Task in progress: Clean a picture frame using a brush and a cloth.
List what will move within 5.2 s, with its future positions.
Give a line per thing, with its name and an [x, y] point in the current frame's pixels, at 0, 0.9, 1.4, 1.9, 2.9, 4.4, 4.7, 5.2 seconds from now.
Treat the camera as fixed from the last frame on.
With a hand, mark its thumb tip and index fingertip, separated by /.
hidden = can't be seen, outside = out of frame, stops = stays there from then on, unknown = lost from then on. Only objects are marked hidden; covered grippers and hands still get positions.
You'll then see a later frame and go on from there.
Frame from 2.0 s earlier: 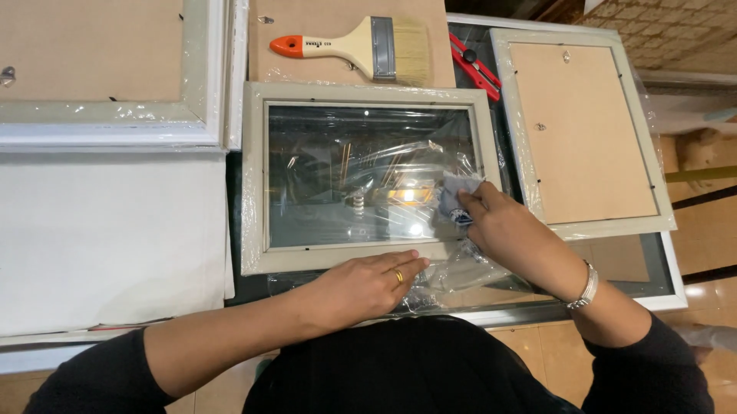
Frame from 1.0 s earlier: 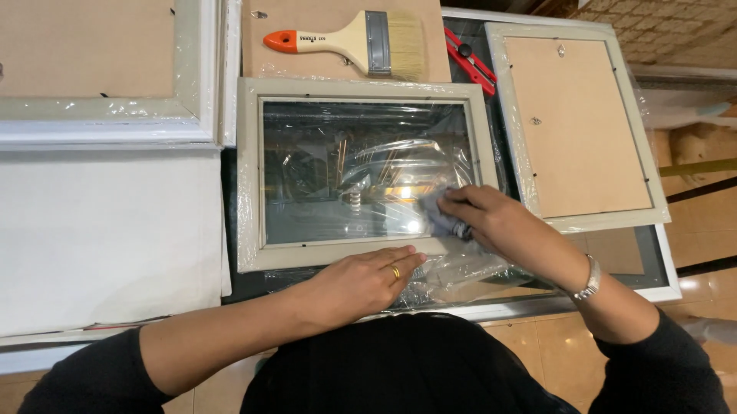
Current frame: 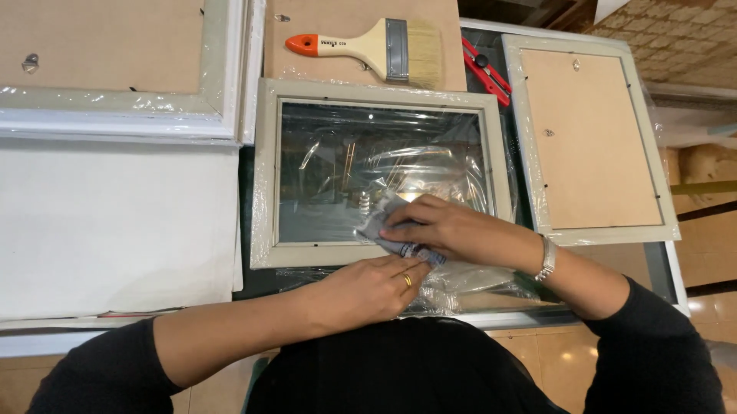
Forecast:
small blue-grey cloth: [391, 228] [326, 150] [307, 221] [297, 113] [293, 108] [458, 220] [474, 217] [322, 200]
right hand: [422, 242]/[385, 236] [353, 155]/[324, 157] [328, 244]/[312, 238] [305, 119]/[296, 108] [308, 122]/[287, 104] [481, 234]/[470, 240] [499, 235]/[485, 237] [335, 201]/[326, 207]

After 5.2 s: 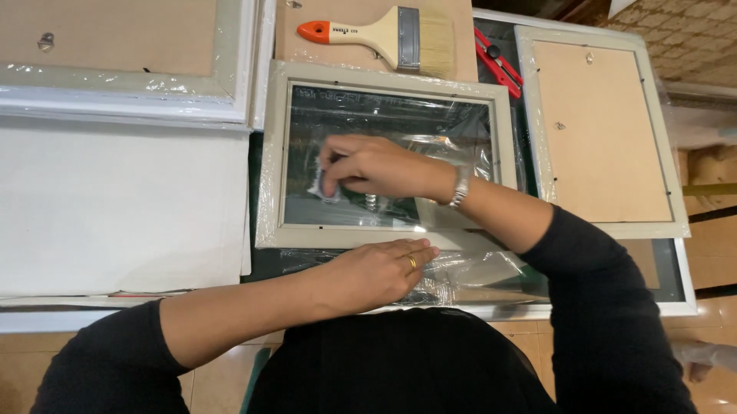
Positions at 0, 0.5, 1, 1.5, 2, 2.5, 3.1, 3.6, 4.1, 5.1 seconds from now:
small blue-grey cloth: [328, 184] [367, 176] [478, 180] [332, 152] [381, 143] [459, 143] [297, 122] [457, 125] [430, 119] [330, 98]
right hand: [342, 186]/[333, 192] [390, 186]/[381, 195] [488, 187]/[489, 198] [338, 156]/[344, 162] [404, 152]/[390, 161] [470, 148]/[460, 157] [301, 117]/[294, 125] [479, 134]/[460, 139] [446, 124]/[432, 124] [341, 106]/[333, 92]

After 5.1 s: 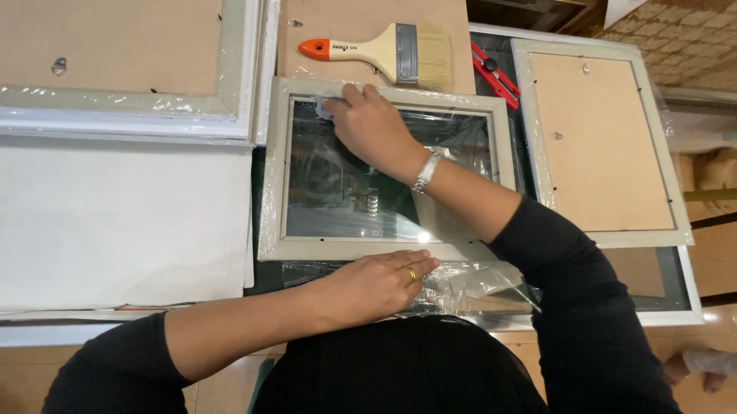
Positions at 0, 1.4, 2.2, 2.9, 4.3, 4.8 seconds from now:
small blue-grey cloth: [326, 109] [484, 122] [478, 189] [477, 134] [353, 160] [336, 130]
left hand: [414, 277]/[417, 274] [410, 292]/[422, 275] [406, 285]/[426, 270] [407, 293]/[418, 274] [411, 283]/[426, 270] [419, 283]/[428, 272]
right hand: [337, 117]/[329, 104] [495, 131]/[485, 118] [487, 203]/[490, 199] [475, 114]/[470, 104] [368, 178]/[355, 172] [356, 140]/[340, 137]

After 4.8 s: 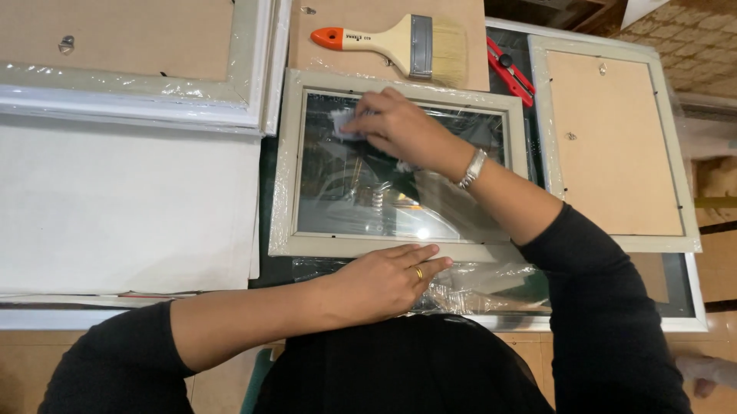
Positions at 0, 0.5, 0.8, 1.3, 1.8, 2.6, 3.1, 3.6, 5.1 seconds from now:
small blue-grey cloth: [347, 124] [315, 200] [311, 167] [318, 105] [316, 104] [313, 189] [340, 128] [380, 135] [442, 228]
left hand: [425, 280]/[435, 270] [423, 280]/[433, 269] [424, 281]/[434, 269] [414, 293]/[433, 267] [419, 291]/[435, 268] [419, 283]/[438, 264] [418, 282]/[437, 264] [419, 286]/[435, 267] [418, 293]/[432, 270]
right hand: [367, 135]/[350, 131] [339, 214]/[324, 212] [333, 177]/[319, 173] [321, 103]/[310, 91] [322, 103]/[312, 100] [322, 194]/[307, 192] [330, 169]/[316, 168] [400, 143]/[386, 140] [474, 242]/[448, 241]

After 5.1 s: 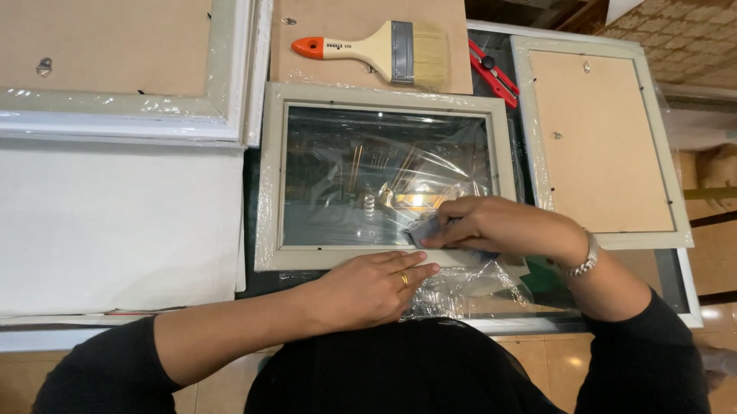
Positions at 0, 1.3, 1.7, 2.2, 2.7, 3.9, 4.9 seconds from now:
small blue-grey cloth: [428, 233] [476, 130] [487, 241] [472, 139] [422, 181] [350, 180] [307, 217]
right hand: [460, 246]/[435, 247] [474, 119]/[476, 112] [477, 227]/[484, 220] [475, 115]/[480, 106] [448, 193]/[425, 192] [374, 197]/[352, 195] [329, 227]/[307, 230]

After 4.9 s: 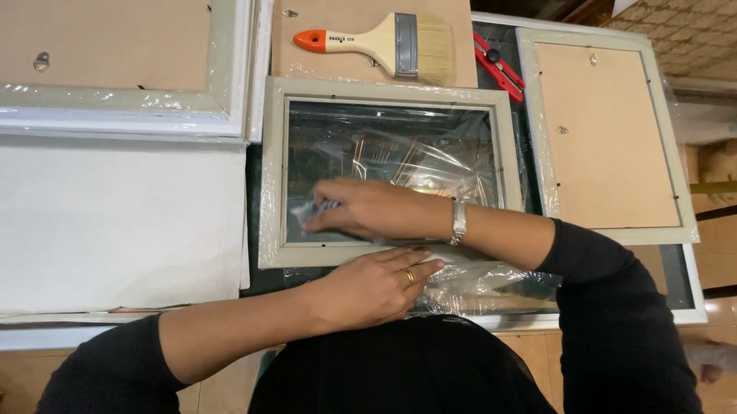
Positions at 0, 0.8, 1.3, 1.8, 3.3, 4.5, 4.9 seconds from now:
small blue-grey cloth: [311, 214] [296, 200] [302, 111] [316, 232] [382, 221] [407, 222] [418, 223]
left hand: [412, 301]/[426, 275] [414, 301]/[428, 274] [412, 299]/[425, 274] [418, 296]/[443, 272] [287, 144]/[297, 115] [284, 141]/[290, 110] [295, 139]/[291, 111]
right hand: [333, 225]/[311, 228] [322, 211]/[303, 210] [311, 114]/[299, 109] [333, 238]/[326, 240] [404, 223]/[393, 223] [424, 223]/[412, 224] [434, 229]/[425, 226]

